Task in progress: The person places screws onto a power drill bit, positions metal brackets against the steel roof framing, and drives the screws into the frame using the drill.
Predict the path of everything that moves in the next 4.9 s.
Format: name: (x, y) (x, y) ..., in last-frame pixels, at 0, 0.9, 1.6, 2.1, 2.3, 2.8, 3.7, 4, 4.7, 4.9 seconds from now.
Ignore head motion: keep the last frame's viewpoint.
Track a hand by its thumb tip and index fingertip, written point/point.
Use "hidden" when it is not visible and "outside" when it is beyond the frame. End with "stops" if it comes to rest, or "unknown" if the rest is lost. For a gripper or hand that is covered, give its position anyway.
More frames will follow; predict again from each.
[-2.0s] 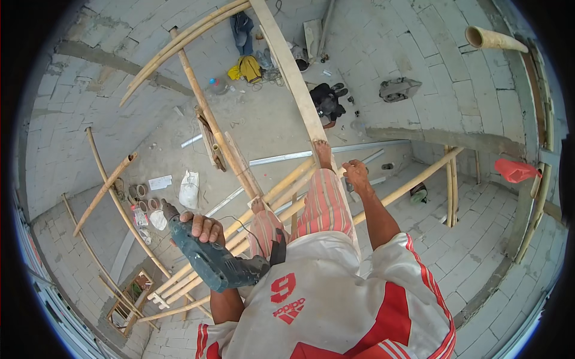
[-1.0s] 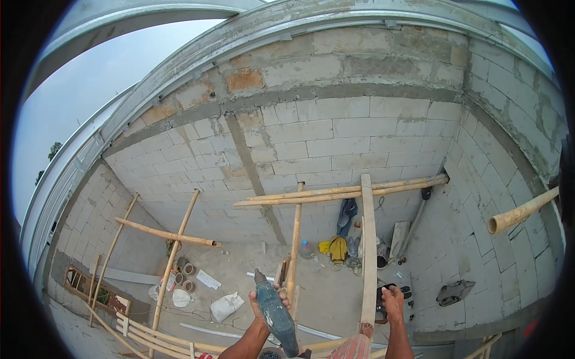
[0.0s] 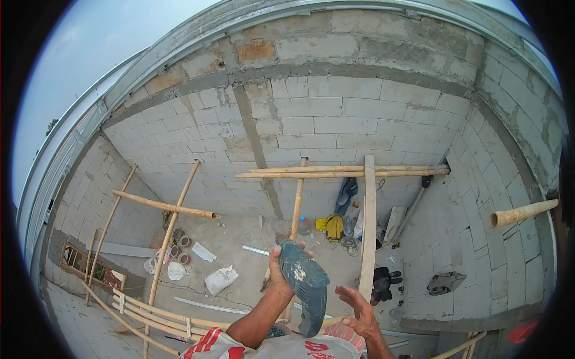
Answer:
teal corded power drill: (304, 276) (320, 290) (342, 288) (341, 290) (342, 291) (341, 293) (341, 296) (345, 299) stops
small silver-blue screw: hidden hidden hidden hidden hidden hidden (262, 272) (265, 262) stops
left hand: (275, 248)/(300, 245) (292, 263)/(311, 258) (277, 342)/(276, 340) (275, 342)/(274, 341) (275, 344)/(273, 344) (273, 342)/(274, 340) (260, 275)/(259, 272) (262, 265)/(261, 260) (270, 266)/(271, 261) (268, 265)/(269, 261)
right hand: (342, 321)/(344, 288) (324, 323)/(319, 305) (350, 315)/(343, 299) (346, 322)/(341, 306) (345, 323)/(340, 307) (344, 324)/(340, 307) (349, 329)/(341, 306) (359, 332)/(343, 310) (361, 334)/(344, 313) (363, 333)/(345, 313)

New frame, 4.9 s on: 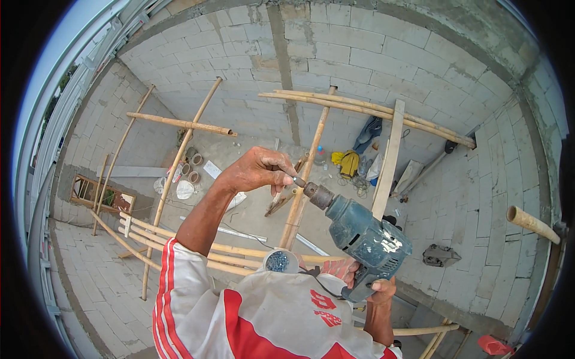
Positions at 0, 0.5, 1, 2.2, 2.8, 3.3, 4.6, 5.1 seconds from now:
teal corded power drill: (368, 238) (372, 241) (381, 235) hidden hidden hidden hidden hidden
left hand: (290, 183)/(292, 178) (295, 182)/(294, 181) (308, 149)/(310, 153) unknown

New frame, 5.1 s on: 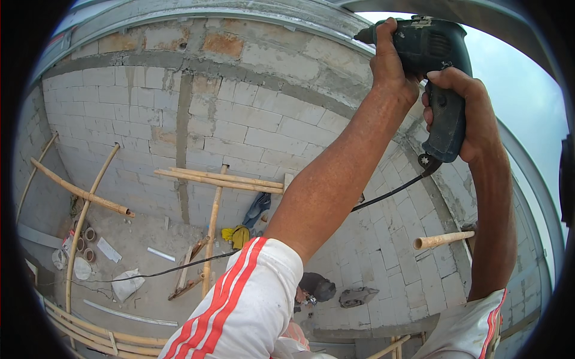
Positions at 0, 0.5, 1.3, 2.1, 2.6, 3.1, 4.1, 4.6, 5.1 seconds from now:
left hand: (390, 21)/(406, 30) (388, 21)/(406, 30) (386, 24)/(405, 31) (383, 25)/(409, 28) (382, 25)/(410, 29) (382, 27)/(409, 31) (385, 24)/(410, 31) (382, 27)/(410, 30) (379, 26)/(410, 28)

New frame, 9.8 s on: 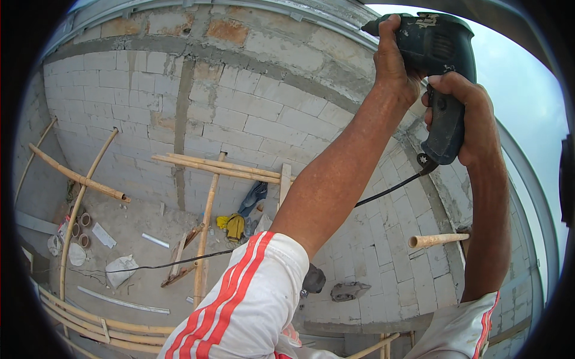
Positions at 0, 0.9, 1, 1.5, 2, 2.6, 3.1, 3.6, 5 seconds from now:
teal corded power drill: (432, 47) (433, 45) (432, 45) (432, 44) (429, 43) (431, 43) (430, 44) (427, 45) (349, 260)
left hand: (392, 20)/(411, 25) (394, 16)/(412, 25) (393, 16)/(411, 24) (392, 16)/(411, 23) (390, 16)/(410, 23) (393, 15)/(412, 21) (387, 17)/(415, 22) (384, 17)/(414, 23) (348, 252)/(336, 230)
right hand: (436, 79)/(429, 91) (440, 73)/(432, 84) (440, 72)/(432, 83) (441, 75)/(429, 80) (435, 72)/(428, 84) (440, 70)/(433, 82) (438, 74)/(429, 87) (431, 76)/(423, 88) (336, 300)/(333, 272)

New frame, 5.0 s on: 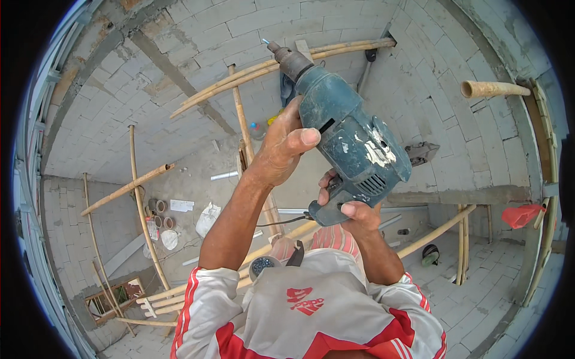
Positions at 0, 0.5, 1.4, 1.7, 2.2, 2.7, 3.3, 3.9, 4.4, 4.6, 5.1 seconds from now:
teal corded power drill: (349, 139) (438, 195) (426, 219) (420, 219) (401, 216) (393, 212) (398, 207) (419, 216) (409, 227) (402, 226) (397, 222)
small silver-blue screw: (265, 41) (419, 114) (415, 170) (406, 168) (368, 158) hidden hidden hidden hidden hidden hidden
left hand: (317, 134)/(321, 98) (282, 158)/(278, 152) (312, 173)/(306, 170) (335, 167)/(331, 170) (366, 153)/(372, 159) (348, 154)/(355, 158) (296, 255)/(292, 252) (312, 178)/(311, 179) (331, 169)/(324, 176) (328, 167)/(325, 179) (338, 179)/(338, 181)
right hand: (343, 206)/(338, 160) (427, 238)/(416, 213) (419, 242)/(411, 232) (417, 245)/(407, 234) (406, 250)/(390, 235) (404, 245)/(383, 233) (408, 242)/(390, 229) (418, 244)/(406, 232) (412, 245)/(400, 240) (406, 244)/(395, 238) (403, 238)/(390, 234)

